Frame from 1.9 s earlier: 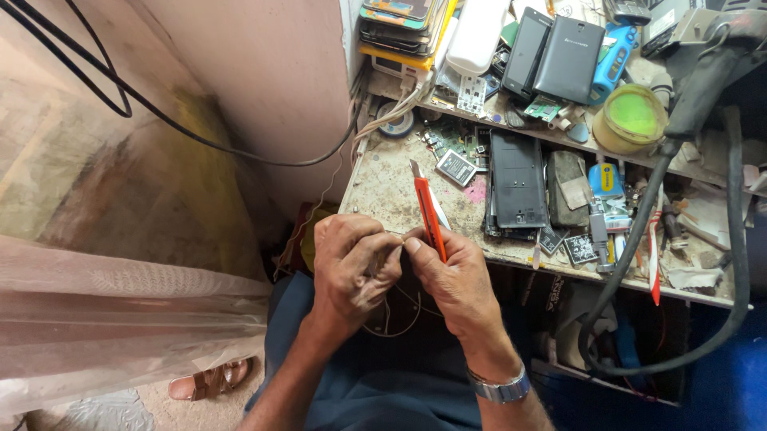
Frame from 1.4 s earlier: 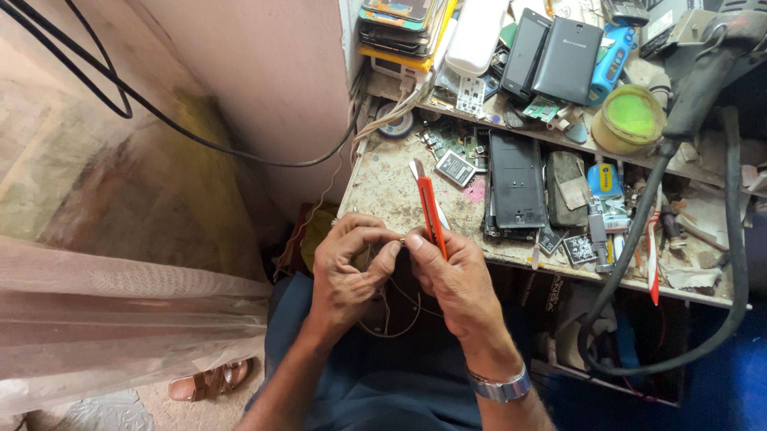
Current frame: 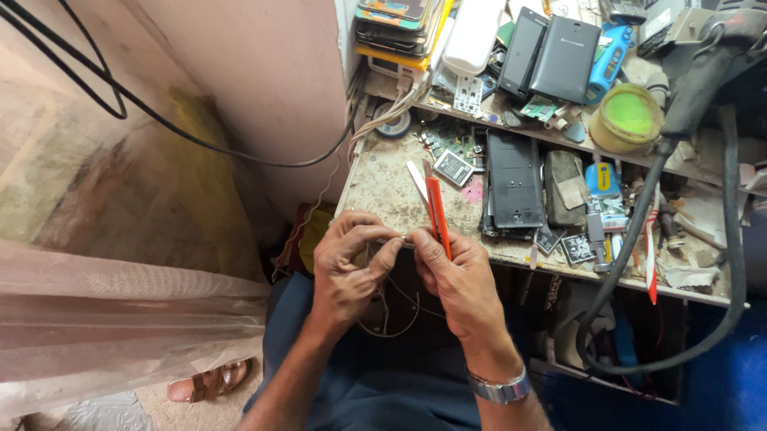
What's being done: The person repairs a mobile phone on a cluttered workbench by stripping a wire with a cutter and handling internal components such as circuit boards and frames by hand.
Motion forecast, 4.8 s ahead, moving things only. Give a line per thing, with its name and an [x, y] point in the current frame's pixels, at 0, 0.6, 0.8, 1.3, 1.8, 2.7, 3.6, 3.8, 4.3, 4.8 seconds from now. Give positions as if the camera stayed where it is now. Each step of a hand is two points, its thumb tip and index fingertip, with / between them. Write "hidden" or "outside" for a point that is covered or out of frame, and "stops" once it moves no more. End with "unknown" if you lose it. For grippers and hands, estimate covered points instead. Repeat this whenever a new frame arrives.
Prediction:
orange utility knife: [437, 214] [603, 225] [612, 218] [602, 203] [613, 225] stops
tiny phone component: [406, 241] [410, 212] hidden hidden hidden hidden hidden hidden hidden hidden
dark gray Lenovo back cover: [564, 57] [564, 57] [564, 57] [564, 57] [564, 57] [568, 49] outside outside outside outside
left hand: [400, 247]/[395, 236] [407, 219]/[405, 209] [443, 212]/[438, 208] [440, 215]/[435, 210] [440, 215]/[434, 208] [437, 212]/[433, 195] stops
right hand: [418, 234]/[408, 244] [590, 237]/[612, 227] [598, 234]/[624, 220] [595, 224]/[610, 203] [597, 264]/[611, 239] [522, 83]/[587, 45] [597, 19]/[620, 29] outside/[630, 7] [569, 25]/[604, 20] [586, 19]/outside

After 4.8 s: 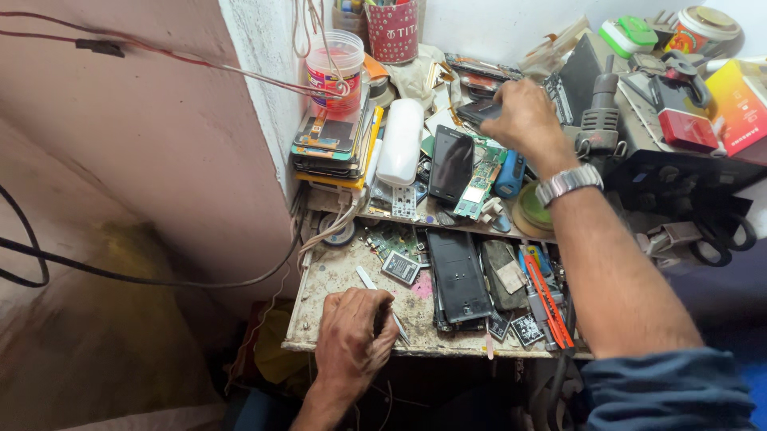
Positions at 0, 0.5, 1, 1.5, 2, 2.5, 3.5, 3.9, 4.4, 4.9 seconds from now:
black phone screen panel: [451, 164] [447, 166] [451, 166] [453, 168] [454, 176] [378, 275] [467, 268] [468, 263] [465, 271] [479, 278]
black phone mid-frame: hidden hidden hidden hidden hidden [355, 288] [378, 308] stops
left hand: [389, 312]/[386, 299] [389, 311]/[386, 297] [388, 312]/[387, 295] [391, 308]/[390, 294] [384, 301]/[379, 292] [342, 301]/[332, 285] [352, 309]/[345, 299] [355, 313]/[350, 303] [351, 305]/[335, 286] [362, 312]/[330, 279]
right hand: [487, 124]/[502, 102] [425, 165]/[476, 142] [436, 152]/[476, 153] [434, 153]/[471, 153] [431, 162]/[445, 148] [368, 296]/[388, 229] [457, 258]/[455, 233] [456, 277]/[484, 229] [449, 278]/[470, 236] [371, 317]/[369, 304]

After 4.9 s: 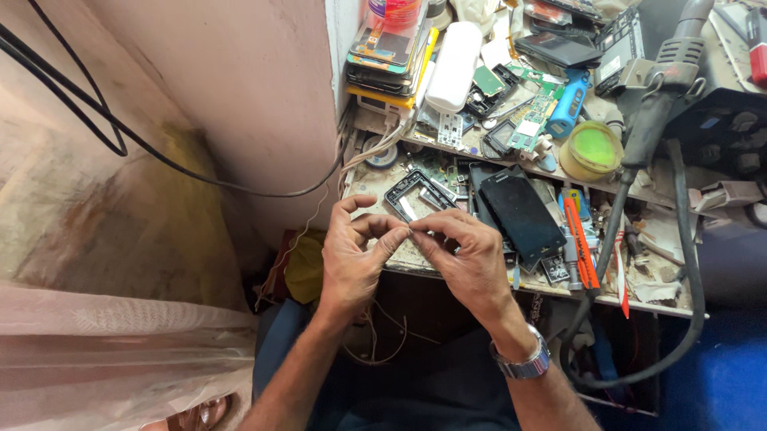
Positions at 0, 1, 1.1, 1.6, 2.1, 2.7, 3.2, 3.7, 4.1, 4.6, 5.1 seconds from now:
tiny phone component: [409, 226] hidden hidden hidden hidden [417, 262] [416, 257] [411, 254] [404, 252] hidden hidden
black phone mid-frame: [427, 206] [432, 215] [431, 219] [424, 189] [404, 235] [393, 235] [393, 235] [393, 235] [393, 235] [387, 236] [380, 230]
left hand: [403, 232]/[374, 200] [421, 217]/[402, 232] [417, 212]/[405, 223] [399, 176]/[387, 171] [405, 210]/[406, 204] [405, 273]/[403, 254] [404, 280]/[410, 256] [404, 259]/[401, 247] [399, 257]/[394, 248] [363, 223]/[359, 210] [364, 213]/[365, 206]
right hand: [412, 237]/[411, 224] [445, 235]/[446, 225] [447, 234]/[449, 225] [490, 231]/[485, 224] [484, 246]/[477, 241] [436, 271]/[431, 266] [425, 265]/[417, 261] [420, 264]/[416, 249] [409, 259]/[408, 246] [405, 230]/[407, 224] [387, 222]/[390, 214]

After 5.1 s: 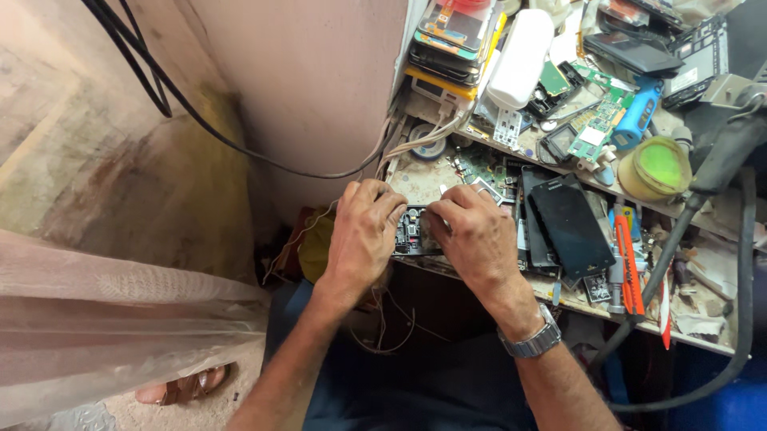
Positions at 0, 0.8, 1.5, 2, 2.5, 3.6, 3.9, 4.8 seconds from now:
left hand: [405, 208]/[406, 201] [408, 212]/[407, 202] [408, 211]/[406, 202] [406, 210]/[405, 202] [405, 209]/[405, 200] [423, 211]/[416, 204] stops
right hand: [428, 222]/[432, 213] [427, 213]/[431, 203] [423, 210]/[432, 205] [425, 208]/[429, 201] [419, 208]/[428, 202] [432, 215]/[433, 201] [434, 212]/[432, 200] [440, 214]/[443, 197]

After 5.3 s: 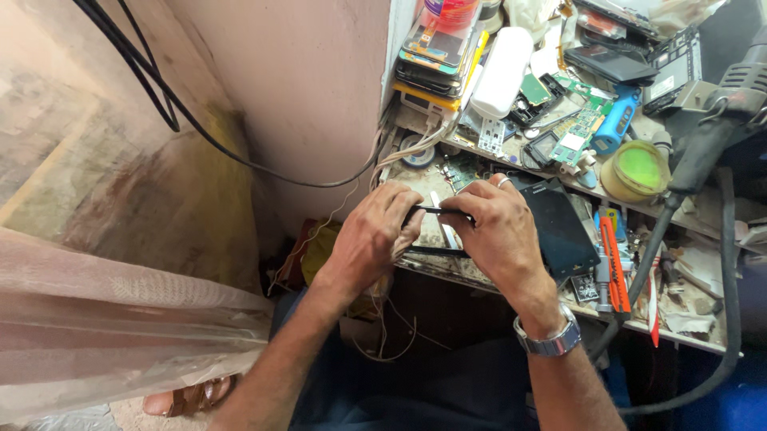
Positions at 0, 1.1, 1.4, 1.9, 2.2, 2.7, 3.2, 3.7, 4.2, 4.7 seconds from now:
black phone mid-frame: [434, 231] [435, 240] [438, 243] [453, 242] [455, 248] [452, 252] [450, 252] [452, 250] [451, 249] [452, 243]
left hand: [421, 216]/[417, 198] [421, 250]/[416, 243] [419, 253]/[414, 257] [435, 230]/[431, 214] [426, 227]/[432, 215] [430, 228]/[422, 229] [433, 230]/[416, 228] [431, 230]/[424, 231] [432, 231]/[420, 222] [441, 225]/[430, 214]
right hand: [442, 219]/[444, 206] [451, 237]/[453, 227] [460, 244]/[461, 232] [464, 232]/[465, 205] [464, 229]/[456, 221] [458, 234]/[450, 229] [457, 235]/[450, 229] [460, 234]/[454, 228] [457, 234]/[454, 229] [463, 223]/[460, 216]

